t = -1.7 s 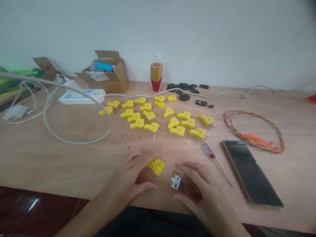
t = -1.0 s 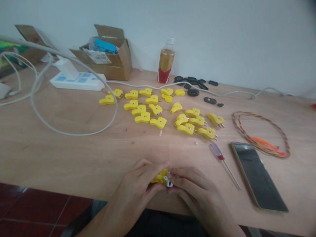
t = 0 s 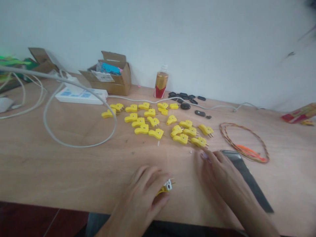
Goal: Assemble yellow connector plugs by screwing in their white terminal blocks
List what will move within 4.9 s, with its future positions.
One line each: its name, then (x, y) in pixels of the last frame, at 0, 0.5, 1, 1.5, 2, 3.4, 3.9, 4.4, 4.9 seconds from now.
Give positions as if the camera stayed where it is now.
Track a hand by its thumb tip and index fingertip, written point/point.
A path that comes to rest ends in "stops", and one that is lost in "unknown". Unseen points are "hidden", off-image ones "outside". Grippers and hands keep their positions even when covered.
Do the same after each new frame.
screwdriver with purple and red handle: (205, 157) (208, 168) (201, 183) (201, 186) (204, 194) (191, 184) (182, 181) stops
tiny metal screw: (141, 161) (151, 171) (163, 183) (164, 182) (165, 184) hidden hidden hidden hidden
left hand: (161, 189)/(169, 177) (130, 150)/(135, 155) (159, 179)/(157, 176) (165, 179)/(157, 177) (164, 180)/(159, 181) (164, 188)/(170, 172) (163, 188)/(171, 176) (165, 188)/(171, 175) (163, 189)/(170, 178)
right hand: (207, 160)/(199, 150) (211, 169)/(216, 153) (213, 186)/(230, 185) (216, 189)/(233, 188) (218, 200)/(238, 200) (193, 188)/(215, 180) (182, 189)/(190, 182) (184, 186)/(191, 182) (182, 186)/(194, 188)

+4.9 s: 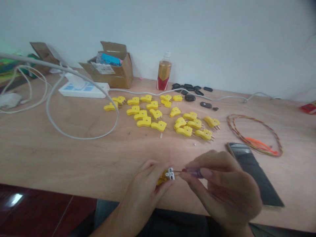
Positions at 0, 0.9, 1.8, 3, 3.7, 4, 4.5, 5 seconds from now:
screwdriver with purple and red handle: (186, 172) (186, 171) (186, 172) (186, 174) (187, 173) (187, 172) (185, 172) (203, 156)
left hand: (166, 179)/(173, 169) (166, 180)/(174, 168) (165, 180)/(172, 172) (165, 179)/(173, 169) (167, 180)/(174, 173) (166, 179)/(173, 172) (165, 180)/(174, 171) (165, 173)/(172, 165)
right hand: (185, 177)/(197, 179) (193, 179)/(201, 177) (186, 179)/(201, 182) (184, 183)/(197, 181) (184, 182)/(201, 184) (186, 179)/(201, 180) (186, 178)/(199, 184) (197, 151)/(191, 148)

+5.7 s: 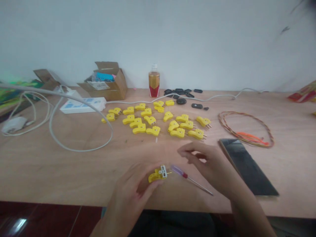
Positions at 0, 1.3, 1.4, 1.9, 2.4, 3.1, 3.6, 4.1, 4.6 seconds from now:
yellow plug housing base: (156, 175) (160, 167) (161, 166) (156, 175) stops
screwdriver with purple and red handle: (186, 176) hidden hidden hidden (184, 172) (166, 146) (171, 149) (170, 164) (172, 164)
small white cord clamp: (157, 140) (157, 140) (157, 140) (157, 140) (157, 140) (156, 141) (156, 148) (152, 170) hidden
tiny metal screw: (126, 142) (126, 142) (126, 142) (126, 142) (130, 150) (138, 168) (142, 176) hidden hidden
left hand: (160, 175)/(161, 167) (151, 176)/(167, 169) (153, 172)/(167, 169) (151, 164)/(155, 157) (126, 141)/(127, 136) (136, 166)/(140, 164) (140, 173)/(146, 174) (153, 170)/(155, 181) (152, 170)/(156, 175)
right hand: (184, 154)/(177, 154) (166, 177)/(163, 173) (167, 175)/(163, 173) (167, 175)/(162, 169) (186, 173)/(178, 163) (158, 143)/(162, 146) (159, 145)/(160, 151) (151, 163)/(154, 175) (150, 168)/(152, 169)

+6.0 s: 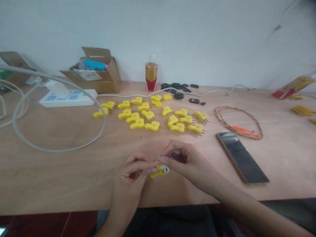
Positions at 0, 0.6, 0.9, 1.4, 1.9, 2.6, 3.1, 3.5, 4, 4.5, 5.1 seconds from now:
screwdriver with purple and red handle: (177, 156) (175, 157) (174, 157) (174, 158) (175, 157) (178, 179) (200, 175) (183, 175) (176, 181) (172, 183) (172, 183)
left hand: (155, 166)/(159, 166) (157, 166)/(159, 164) (154, 165)/(157, 166) (154, 164)/(156, 164) (153, 169)/(159, 170) (154, 169)/(156, 166) (152, 169)/(158, 166) (154, 169)/(156, 158) (151, 173)/(155, 159) (154, 175)/(160, 167) (154, 176)/(159, 167)
right hand: (156, 159)/(162, 162) (155, 162)/(161, 161) (155, 160)/(160, 161) (155, 162)/(159, 163) (156, 164)/(156, 162) (167, 173)/(160, 172) (182, 175)/(173, 163) (171, 173)/(162, 172) (169, 176)/(156, 174) stops

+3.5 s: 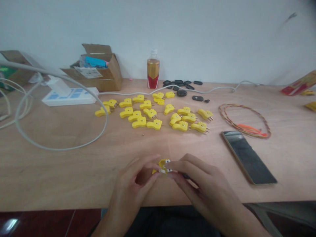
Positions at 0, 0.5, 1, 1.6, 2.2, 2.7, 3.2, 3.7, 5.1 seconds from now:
screwdriver with purple and red handle: (187, 176) (179, 181) (175, 183) (175, 183) (176, 182) (204, 169) (194, 170) (183, 182) (173, 166)
left hand: (156, 169)/(158, 158) (153, 172)/(158, 158) (157, 174)/(162, 166) (156, 175)/(162, 167) (156, 172)/(161, 174) (158, 171)/(160, 175) (159, 174)/(161, 176) (160, 172)/(161, 178) (164, 175)/(169, 170)
right hand: (175, 174)/(165, 172) (172, 176)/(158, 174) (170, 177)/(158, 173) (170, 177)/(158, 172) (174, 175)/(160, 173) (204, 182)/(192, 181) (180, 180)/(174, 179) (171, 192)/(154, 183) (175, 168)/(171, 165)

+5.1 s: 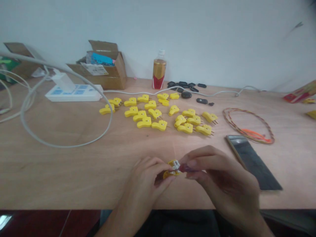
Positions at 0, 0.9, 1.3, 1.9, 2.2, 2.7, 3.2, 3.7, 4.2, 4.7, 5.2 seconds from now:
yellow plug housing base: (169, 170) (169, 172) (170, 171) (170, 172) (170, 172) (170, 172) (170, 174) (169, 177) (177, 176) (173, 174) (170, 172)
white terminal block: (176, 165) (175, 167) (177, 168) (177, 167) (177, 167) (177, 167) (180, 169) (180, 172) (183, 166) (181, 167) (180, 167)
screwdriver with purple and red handle: (186, 169) (184, 171) (220, 160) hidden hidden hidden hidden hidden hidden hidden hidden
yellow plug cover: (164, 103) (164, 103) (164, 103) (164, 103) (164, 103) (174, 107) (174, 166) (171, 171) (174, 163) (174, 179) (184, 152)
left hand: (169, 177)/(174, 172) (167, 175)/(172, 175) (168, 176)/(170, 178) (156, 121)/(159, 118) (154, 127)/(156, 119) (159, 120)/(154, 103) (169, 176)/(172, 144) (167, 179)/(172, 153) (182, 174)/(175, 150) (171, 185)/(173, 151) (159, 180)/(162, 152)
right hand: (187, 171)/(186, 168) (183, 177)/(183, 173) (212, 162)/(207, 157) (181, 167)/(173, 155) (176, 107)/(173, 105) (167, 110)/(167, 110) (186, 164)/(180, 155) (186, 165)/(173, 163) (189, 184)/(181, 176) (186, 182)/(173, 171) (192, 158)/(187, 150)

